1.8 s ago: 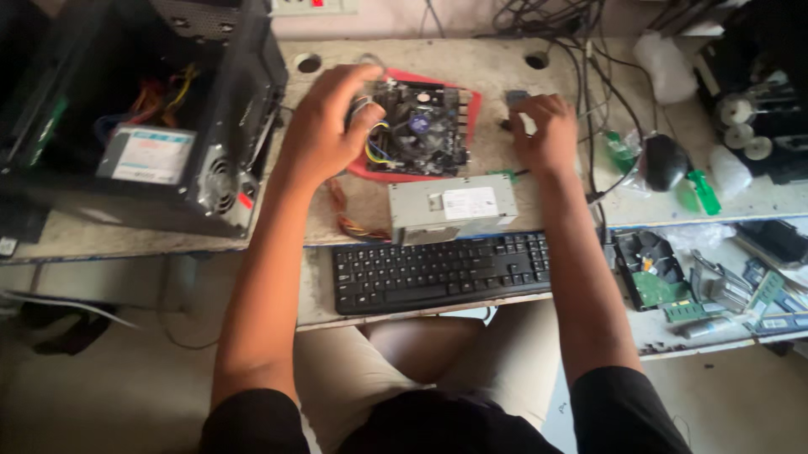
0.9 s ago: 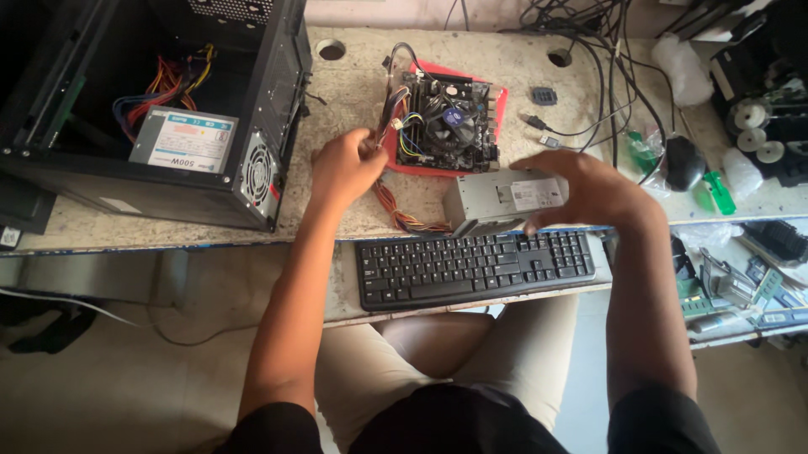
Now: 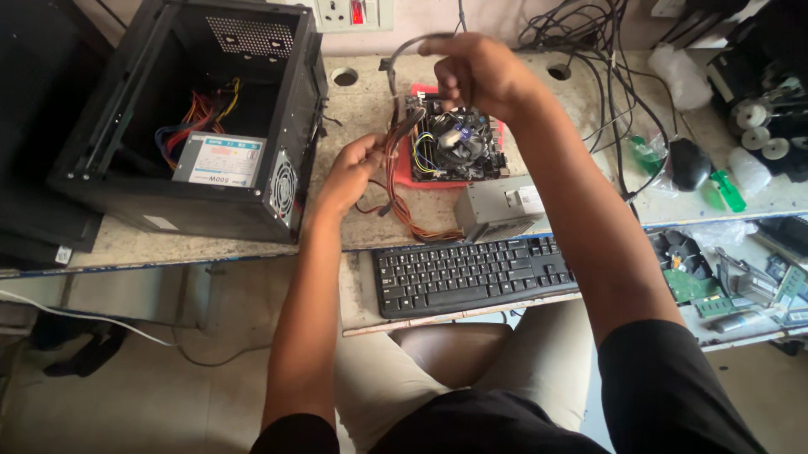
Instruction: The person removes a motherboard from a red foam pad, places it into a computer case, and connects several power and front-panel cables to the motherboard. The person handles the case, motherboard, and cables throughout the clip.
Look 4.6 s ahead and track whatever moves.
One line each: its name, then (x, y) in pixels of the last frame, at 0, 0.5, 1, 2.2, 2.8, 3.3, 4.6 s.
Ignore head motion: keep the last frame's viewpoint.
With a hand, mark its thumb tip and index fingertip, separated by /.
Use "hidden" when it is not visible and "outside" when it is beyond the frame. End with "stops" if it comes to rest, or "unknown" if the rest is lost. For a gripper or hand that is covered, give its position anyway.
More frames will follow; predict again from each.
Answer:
black motherboard with CPU fan: (456, 140) (456, 140) (443, 155) (450, 153) (453, 155) (454, 160) (458, 148)
left hand: (389, 149)/(400, 141) (412, 165)/(398, 140) (435, 192)/(422, 132) (435, 201)/(413, 121) (430, 198)/(410, 127) (439, 194)/(422, 121) (413, 355)/(410, 316)
right hand: (434, 41)/(417, 50) (480, 182)/(439, 148) (406, 126)/(410, 114) (408, 158)/(420, 136) (406, 156)/(422, 139) (406, 161)/(426, 138) (488, 344)/(478, 320)

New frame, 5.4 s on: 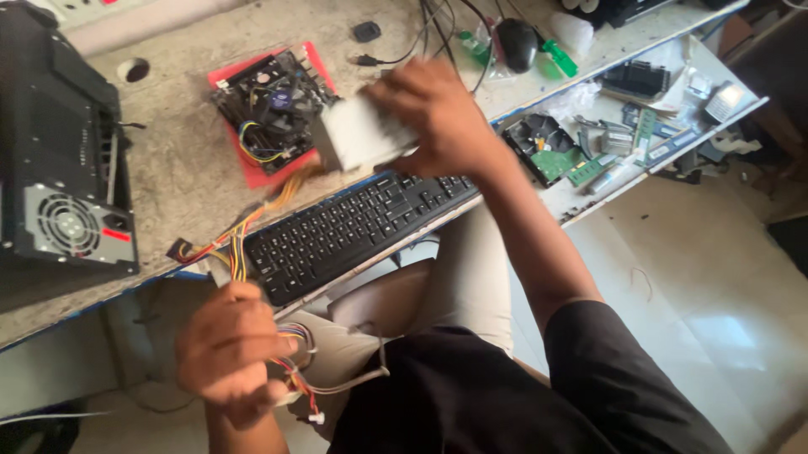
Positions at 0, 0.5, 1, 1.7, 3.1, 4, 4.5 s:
black motherboard with CPU fan: (278, 107) (278, 107) (278, 107) (278, 107) (284, 104) (281, 109) (332, 34)
small grey power supply with cables: (372, 129) hidden hidden outside outside stops
red foam pad: (278, 116) (278, 116) (278, 116) (278, 116) (293, 114) (297, 114) (281, 42)
left hand: (284, 393)/(290, 339) (458, 292)/(447, 275) (342, 241)/(338, 232) (287, 218)/(268, 205) (293, 199)/(273, 183) (304, 197)/(287, 184) (52, 229)/outside

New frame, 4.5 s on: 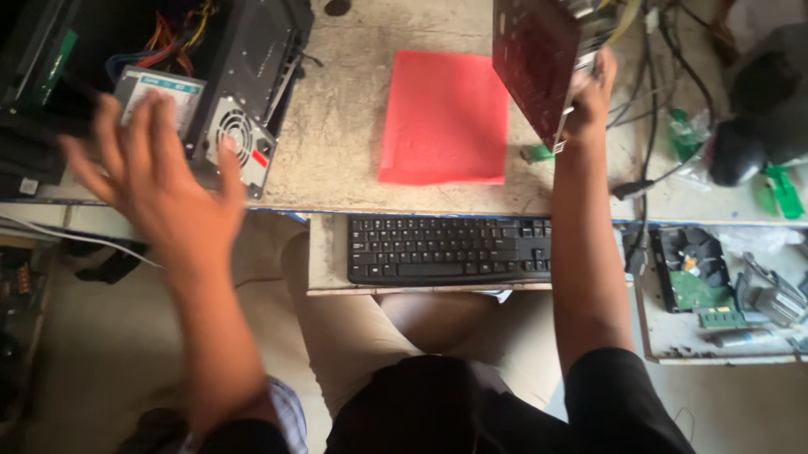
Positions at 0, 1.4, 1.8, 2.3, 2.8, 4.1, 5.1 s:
black motherboard with CPU fan: (545, 57) (637, 132) (638, 135) (638, 141) (540, 106) (545, 122) (535, 124)
open black computer case: (158, 76) (303, 88) (313, 88) (322, 81) stops
red, yellow and blue power cable bundle: (164, 44) (164, 44) (164, 44) (294, 91) (294, 58) stops
left hand: (225, 146)/(175, 109) (401, 124)/(383, 119) (424, 115)/(399, 116) (276, 139)/(269, 118) (257, 159)/(262, 164) (364, 75)/(363, 80) (307, 32)/outside
right hand: (574, 73)/(574, 22) (687, 183)/(671, 130) (690, 179)/(672, 128) (679, 182)/(668, 109) (544, 153)/(567, 76) (528, 156)/(582, 113) (508, 137)/(566, 94)

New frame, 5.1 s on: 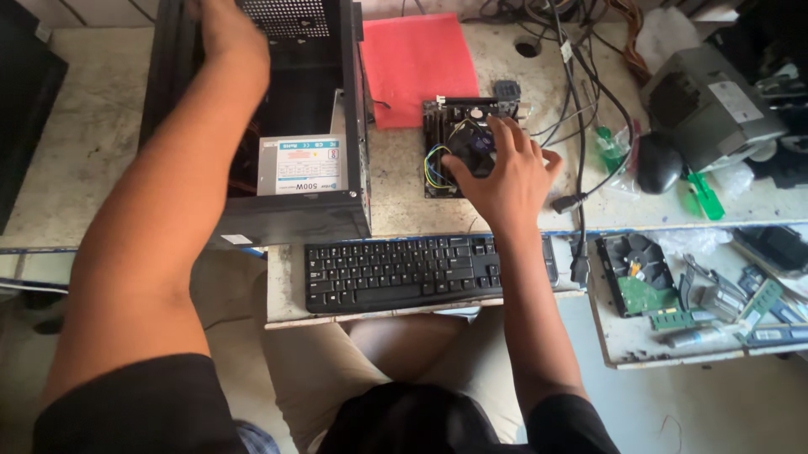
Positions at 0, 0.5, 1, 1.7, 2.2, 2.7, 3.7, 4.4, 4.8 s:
black motherboard with CPU fan: (472, 148) (504, 137) (518, 141) stops
open black computer case: (259, 120) (259, 120) (259, 120) (270, 105) (262, 112) (263, 118) (257, 126) (257, 126) (264, 125)
metal I/O shield plate: (337, 113) (337, 113) hidden hidden hidden hidden (362, 123) (352, 132) (366, 120)
left hand: (256, 75)/(246, 28) (321, 116)/(313, 84) (256, 50)/(262, 4) (309, 105)/(305, 85) (343, 133)/(333, 145) (343, 124)/(341, 135) (342, 135)/(345, 137) (320, 127)/(316, 135) (340, 121)/(343, 131)
right hand: (447, 160)/(494, 119) (483, 148)/(526, 104) (492, 155)/(532, 115) (367, 170)/(377, 133) (368, 169)/(380, 131) (367, 172)/(382, 131) (419, 154)/(428, 127) (394, 166)/(404, 133) (370, 180)/(378, 143)

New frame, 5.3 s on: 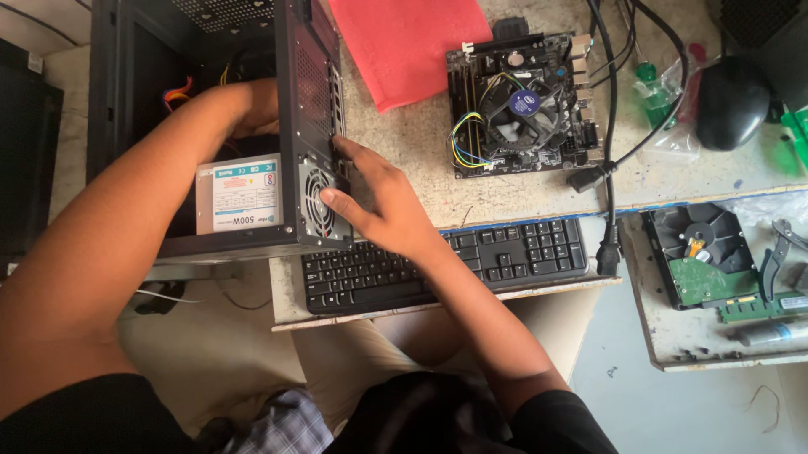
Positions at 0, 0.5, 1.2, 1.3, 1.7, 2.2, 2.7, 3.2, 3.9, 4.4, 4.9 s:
left hand: (322, 105)/(334, 117) (293, 79)/(318, 105) (322, 92)/(328, 110) (317, 94)/(324, 111) (317, 86)/(329, 128) (319, 87)/(333, 119) (315, 93)/(317, 111) (310, 92)/(314, 108) (308, 97)/(301, 105) (320, 88)/(328, 110) (312, 125)/(316, 139)
right hand: (325, 195)/(340, 139) (313, 249)/(339, 155) (307, 260)/(330, 157) (307, 259)/(330, 157) (308, 271)/(355, 125) (309, 266)/(361, 122) (309, 265)/(355, 134) (309, 266)/(340, 145) (312, 264)/(338, 144) (368, 161)/(399, 97) (384, 175)/(392, 110)

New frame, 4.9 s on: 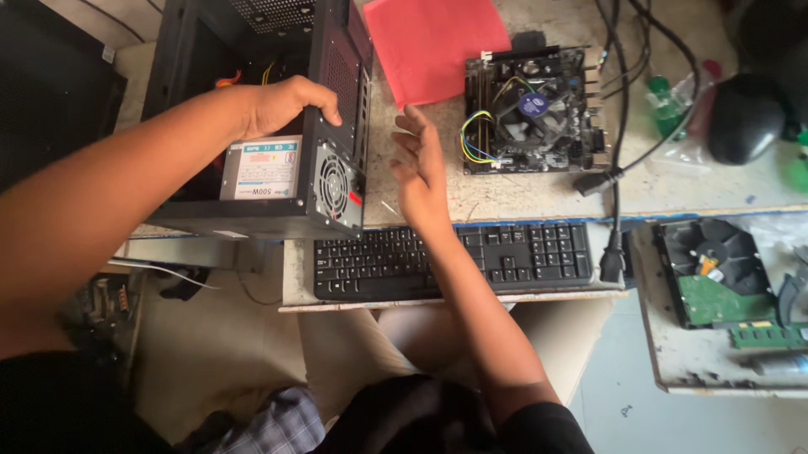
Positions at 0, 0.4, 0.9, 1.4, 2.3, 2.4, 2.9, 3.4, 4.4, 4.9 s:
open black computer case: (259, 116) (257, 122) (256, 111) (253, 119) (273, 114) stops
red, yellow and blue power cable bundle: (231, 79) (231, 79) (231, 79) (231, 79) (231, 79) (231, 79) (284, 128) (192, 50) (137, 71) (253, 33)
left hand: (335, 115)/(337, 130) (344, 109)/(352, 126) (360, 35)/(367, 70) (340, 55)/(348, 73) (270, 25)/(246, 36) (258, 63)/(240, 58) (302, 126)/(309, 75) (208, 70)/(163, 10) (102, 136)/(49, 49) (242, 148)/(242, 145)
right hand: (398, 169)/(410, 108) (394, 175)/(405, 110) (325, 246)/(362, 126) (321, 241)/(359, 125) (392, 154)/(398, 119) (388, 156)/(393, 124) (370, 157)/(383, 134) (387, 150)/(393, 128) (209, 115)/(207, 104) (255, 37)/(268, 44)

